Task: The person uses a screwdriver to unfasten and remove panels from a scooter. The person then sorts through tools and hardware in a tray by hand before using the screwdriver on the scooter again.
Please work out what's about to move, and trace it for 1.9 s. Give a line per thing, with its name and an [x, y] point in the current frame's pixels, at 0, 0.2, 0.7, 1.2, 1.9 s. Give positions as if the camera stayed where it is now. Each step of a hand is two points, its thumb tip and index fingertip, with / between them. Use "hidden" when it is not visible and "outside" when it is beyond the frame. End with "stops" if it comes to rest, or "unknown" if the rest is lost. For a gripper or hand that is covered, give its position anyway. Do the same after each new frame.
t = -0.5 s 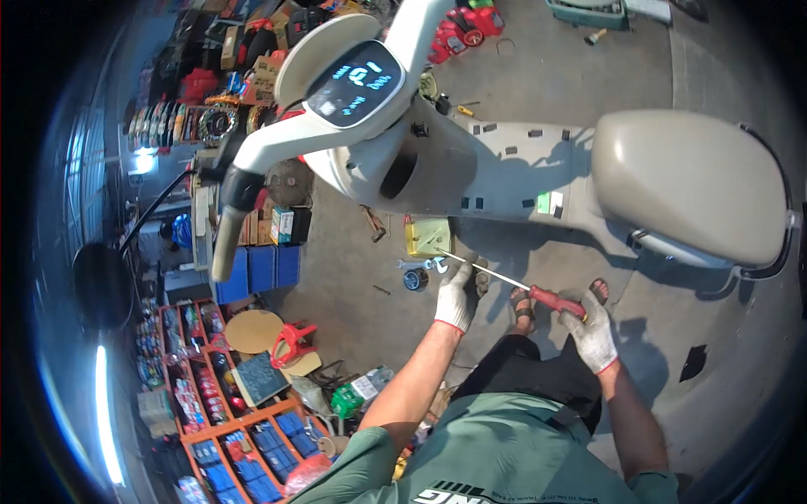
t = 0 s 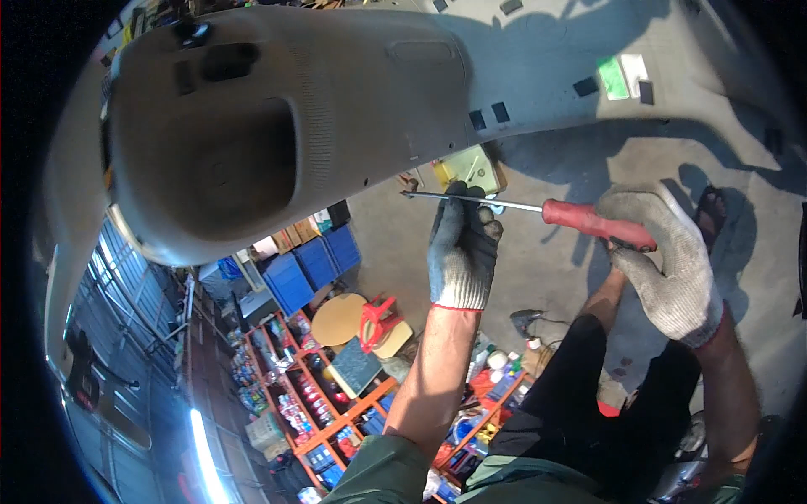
red-handled screwdriver: [546, 210] [516, 197] [496, 179] [473, 172] [471, 166]
left hand: [452, 202]/[463, 189] [434, 194]/[444, 182] [419, 188]/[423, 166] [402, 185]/[406, 165] [470, 162]/[486, 149]
right hand: [635, 253]/[615, 209] [604, 232]/[585, 188] [570, 208]/[558, 157] [546, 195]/[537, 136] [527, 185]/[506, 138]

